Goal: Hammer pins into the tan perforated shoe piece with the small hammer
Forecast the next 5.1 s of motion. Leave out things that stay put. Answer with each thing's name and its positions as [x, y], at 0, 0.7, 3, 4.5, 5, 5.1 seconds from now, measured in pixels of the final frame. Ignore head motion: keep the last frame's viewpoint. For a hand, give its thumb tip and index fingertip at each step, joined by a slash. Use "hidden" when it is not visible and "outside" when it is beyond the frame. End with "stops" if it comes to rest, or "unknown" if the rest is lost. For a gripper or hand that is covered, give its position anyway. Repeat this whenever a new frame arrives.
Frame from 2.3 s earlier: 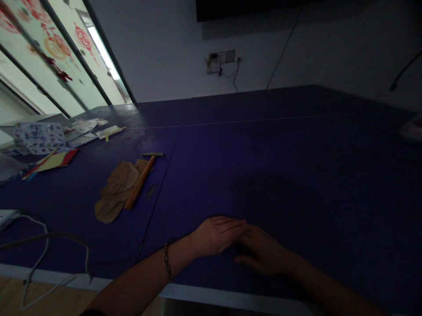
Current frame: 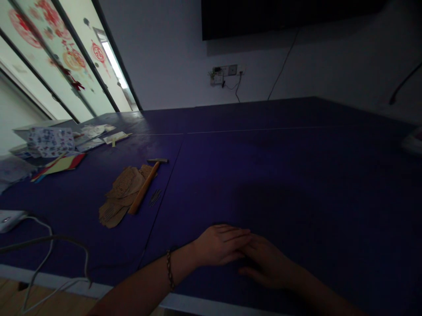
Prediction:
tan perforated shoe piece: [127, 184] [127, 184] [105, 170] [127, 181] [131, 180] [132, 180]
left hand: [244, 260]/[252, 239] [244, 258]/[252, 239] [106, 184]/[104, 179] [130, 197]/[136, 189] unknown
right hand: [240, 273]/[230, 256] [240, 274]/[231, 258] [244, 241]/[236, 230] stops

